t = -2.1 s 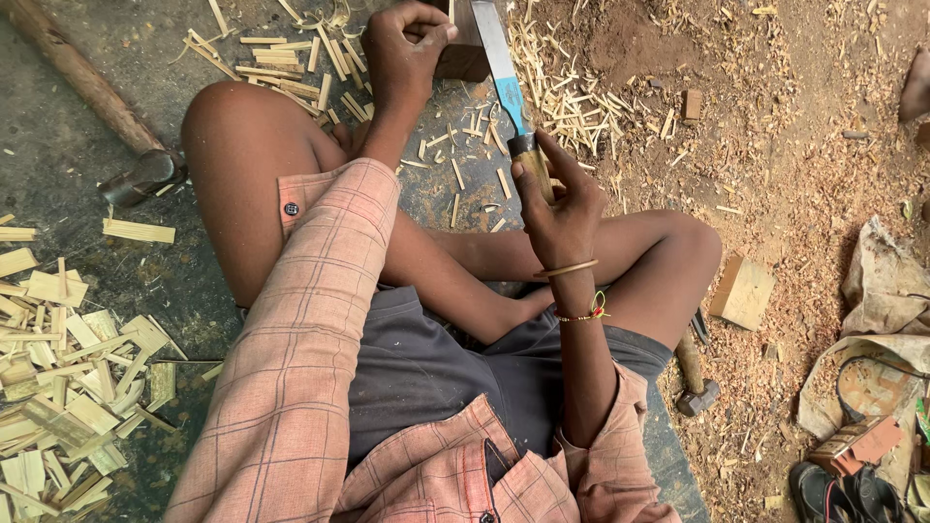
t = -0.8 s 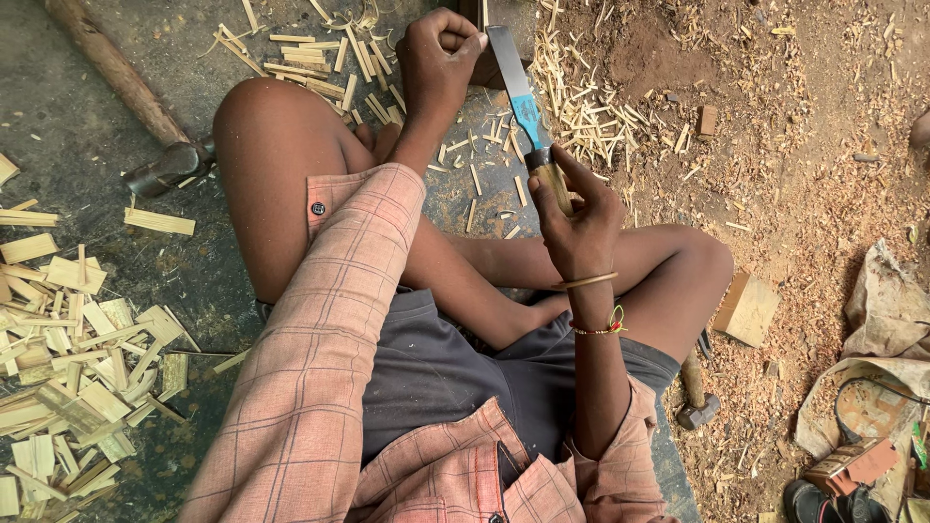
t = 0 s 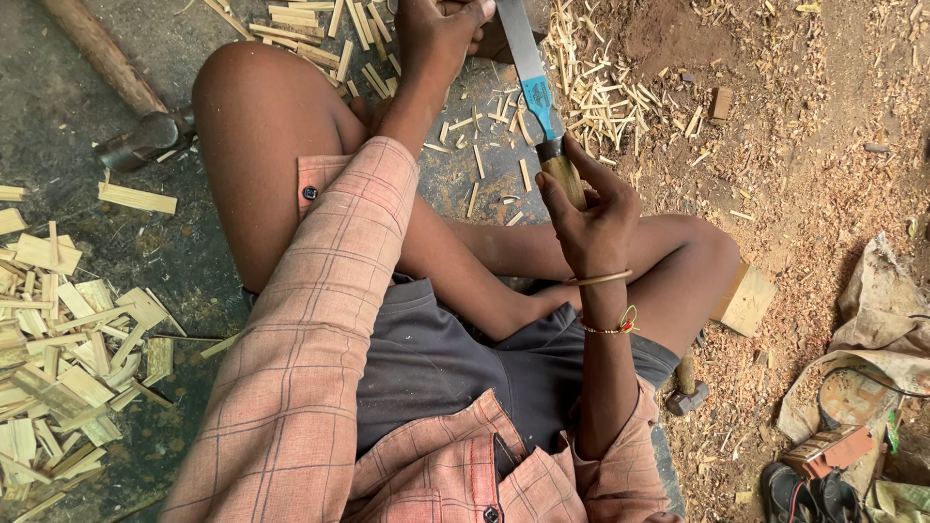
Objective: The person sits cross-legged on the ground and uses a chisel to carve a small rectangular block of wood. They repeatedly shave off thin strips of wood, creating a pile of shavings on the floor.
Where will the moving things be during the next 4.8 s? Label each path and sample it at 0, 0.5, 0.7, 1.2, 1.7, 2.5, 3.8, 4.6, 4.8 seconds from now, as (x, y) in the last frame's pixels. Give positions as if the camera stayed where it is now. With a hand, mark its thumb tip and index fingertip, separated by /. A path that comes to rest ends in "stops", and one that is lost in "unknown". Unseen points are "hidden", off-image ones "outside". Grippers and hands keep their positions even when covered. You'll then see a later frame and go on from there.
chisel with blue blade and wooden handle: (543, 116) (530, 102) (521, 95) (523, 75) (593, 187) (608, 203) (625, 201) (612, 197) (614, 196)
thin pale wood strip: hidden hidden hidden hidden outside (554, 78) hidden hidden hidden
thin pale wood strip: hidden hidden hidden hidden hidden hidden hidden (504, 33) (543, 6)
left hand: (486, 4)/(477, 2) (472, 3)/(474, 11) (478, 8)/(474, 12) (493, 7)/(489, 0) (507, 3)/outside (582, 91)/(585, 83) (347, 24)/(351, 18) (507, 30)/(494, 26) (546, 10)/outside
right hand: (539, 171)/(568, 128) (528, 162)/(554, 127) (520, 156)/(548, 121) (520, 138)/(539, 114) (587, 247)/(605, 219) (598, 250)/(608, 226) (617, 246)/(623, 224) (604, 240)/(613, 216) (603, 240)/(610, 219)

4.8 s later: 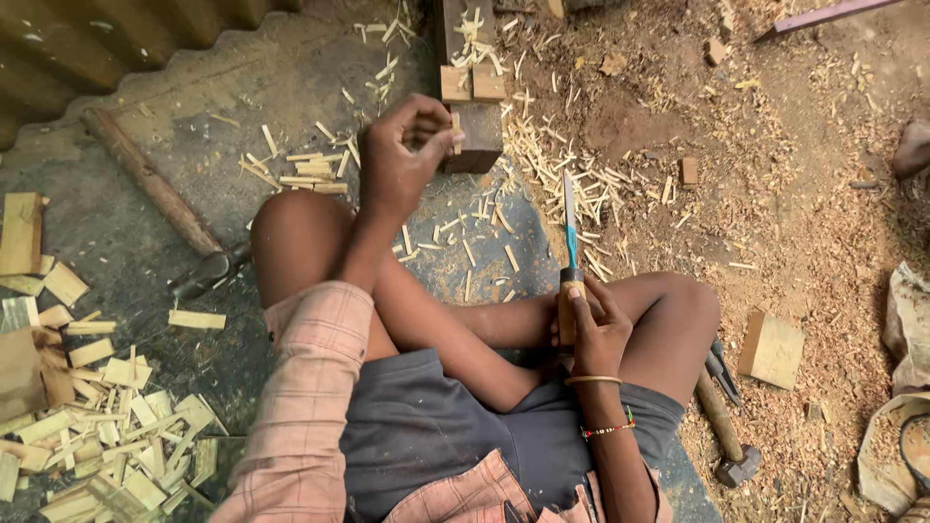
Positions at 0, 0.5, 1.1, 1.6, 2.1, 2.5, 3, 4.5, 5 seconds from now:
chisel with blue blade and wooden handle: (573, 253) (568, 254) (572, 254) (557, 250) (541, 257) (531, 259) (538, 255) (499, 216) (490, 210)
left hand: (459, 134)/(450, 126) (466, 149)/(468, 139) (464, 145)/(465, 139) (462, 141)/(459, 137) (464, 134)/(465, 130) (448, 113)/(452, 96) (455, 130)/(449, 126) (455, 145)/(444, 140) (457, 149)/(434, 134)
right hand: (571, 291)/(578, 273) (569, 293)/(575, 273) (574, 296)/(587, 266) (562, 321)/(574, 261) (541, 319)/(559, 264) (530, 320)/(549, 266) (533, 313)/(556, 262) (509, 282)/(523, 233) (500, 275)/(507, 226)

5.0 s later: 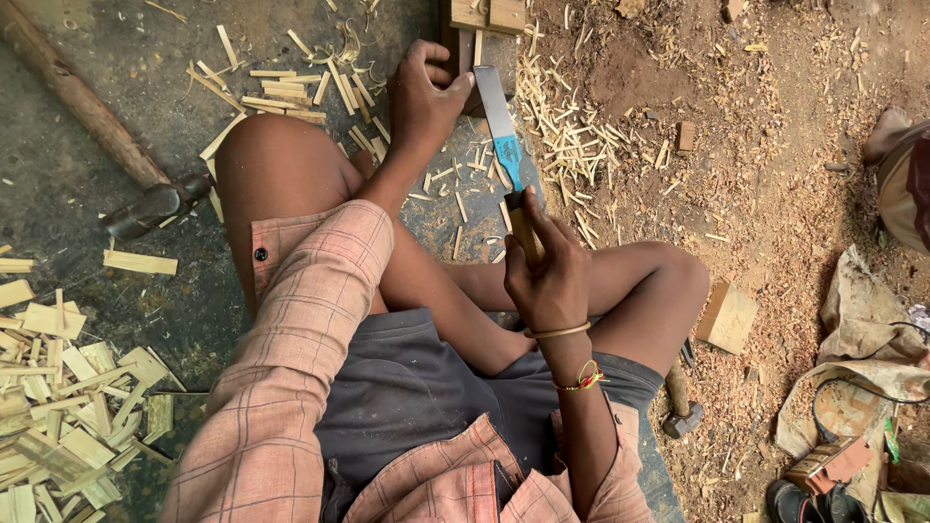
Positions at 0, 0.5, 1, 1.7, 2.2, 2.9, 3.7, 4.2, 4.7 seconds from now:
chisel with blue blade and wooden handle: (511, 166) (505, 154) (500, 117) (522, 157) (514, 150) (538, 150) (529, 170) (517, 160) (510, 121)
thin pale wood strip: (478, 48) (481, 47) (482, 48) (483, 48) (478, 47) (473, 66) (486, 52) stops
left hand: (470, 81)/(443, 57) (475, 79)/(451, 58) (476, 69)/(455, 58) (476, 78)/(454, 63) (473, 77)/(451, 61) (464, 85)/(459, 44) (481, 81)/(472, 64) (475, 66)/(465, 67) (477, 61)/(468, 60)
right hand: (513, 240)/(530, 187) (504, 231)/(521, 171) (496, 186)/(515, 133) (530, 228)/(547, 175) (520, 218)/(538, 170) (525, 215)/(560, 167) (528, 236)/(556, 192) (519, 225)/(538, 184) (501, 186)/(526, 144)

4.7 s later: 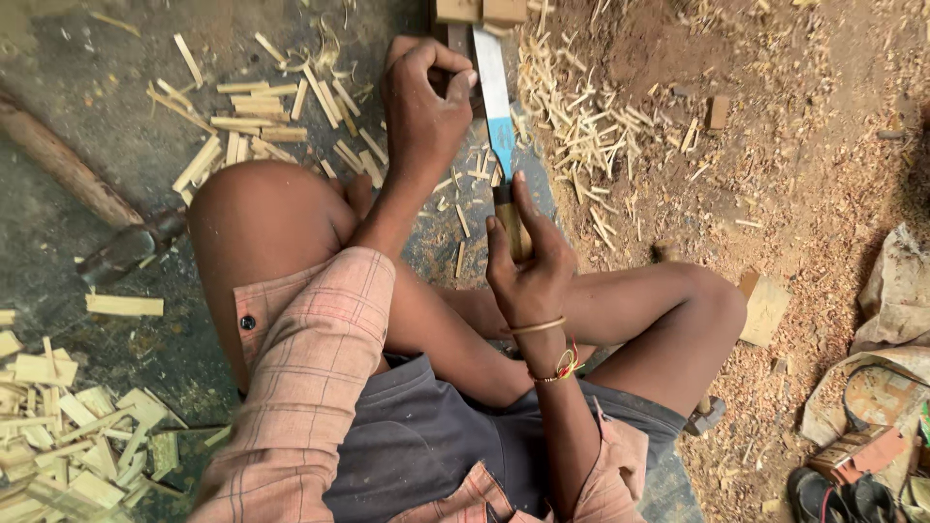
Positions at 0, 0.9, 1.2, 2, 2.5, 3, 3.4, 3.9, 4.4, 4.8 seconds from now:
chisel with blue blade and wooden handle: (503, 148) (525, 202) (515, 195) (493, 166) (532, 207) (526, 231) (520, 220) (499, 196) (500, 191) (508, 190)
thin pale wood strip: (474, 59) (478, 60) (471, 60) (467, 61) (464, 61) (462, 79) (461, 64) (463, 59) (460, 55) (462, 64)
left hand: (467, 76)/(456, 76) (468, 79)/(448, 79) (462, 79)/(443, 78) (460, 81)/(440, 78) (454, 71)/(452, 69) (461, 99)/(457, 82) (454, 85)/(444, 92) (450, 87)/(441, 89) (438, 87)/(444, 83) (446, 78)/(447, 83)
right hand: (493, 220)/(521, 174) (526, 270)/(548, 226) (523, 266)/(543, 218) (489, 234)/(509, 187) (520, 291)/(556, 241) (517, 297)/(550, 254) (512, 288)/(541, 243) (499, 266)/(521, 219) (502, 261)/(523, 214) (516, 266)/(534, 211)

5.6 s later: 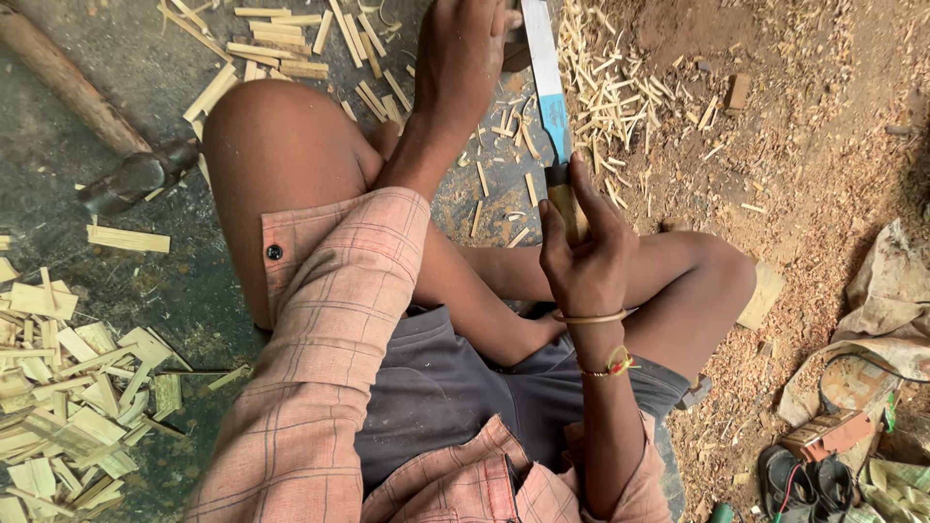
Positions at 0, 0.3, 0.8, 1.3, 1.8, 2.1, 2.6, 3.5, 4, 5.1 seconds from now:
chisel with blue blade and wooden handle: (557, 131) (558, 105) (570, 131) (580, 113) (564, 116) (561, 109) (543, 91) (567, 120) (539, 94) (571, 191)
left hand: (501, 9)/(489, 19) (501, 5)/(499, 12) (495, 10)/(491, 16) (507, 2)/(496, 9) (513, 9)/outside (508, 5)/(507, 6) (504, 3)/outside outside outside outside
right hand: (547, 203)/(577, 154) (546, 190)/(578, 146) (570, 208)/(598, 157) (584, 191)/(601, 130) (563, 192)/(591, 140) (557, 183)/(585, 133) (531, 175)/(570, 129) (580, 200)/(599, 152) (535, 162)/(561, 119) (562, 259)/(599, 224)

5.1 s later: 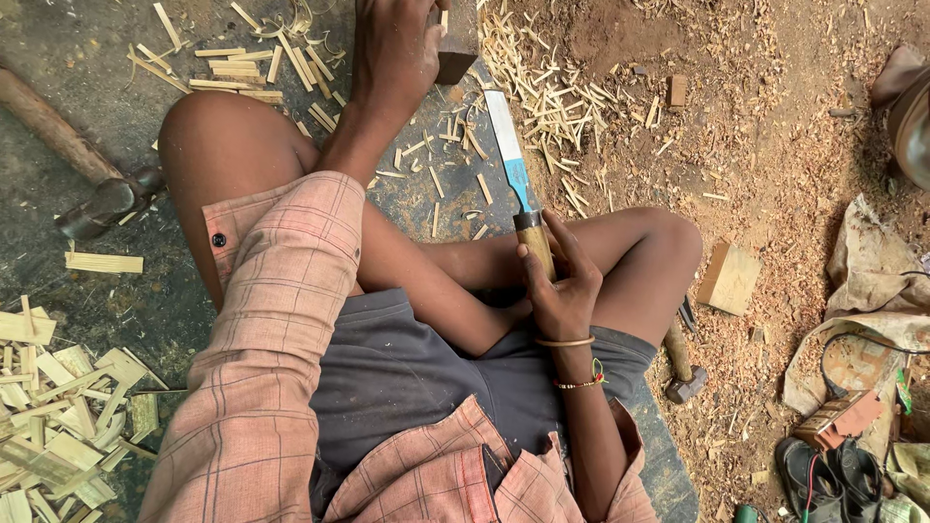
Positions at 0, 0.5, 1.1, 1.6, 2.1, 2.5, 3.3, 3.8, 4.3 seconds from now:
chisel with blue blade and wooden handle: (519, 185) (501, 150) (514, 165) (529, 170) (523, 169) (518, 161) (509, 112) (501, 109) (491, 89)
left hand: (441, 25)/(440, 10) (440, 31)/(426, 17) (458, 42)/(446, 23) (450, 44)/(451, 51) (444, 53)/(449, 56) (437, 57)/(457, 33) (442, 43)/outside (445, 31)/outside (451, 34)/outside
right hand: (523, 248)/(550, 211) (504, 217)/(529, 178) (516, 231)/(540, 196) (527, 235)/(553, 200) (523, 236)/(550, 200) (519, 233)/(544, 195) (531, 181)/(540, 135) (510, 183)/(519, 137) (493, 168)/(513, 124)

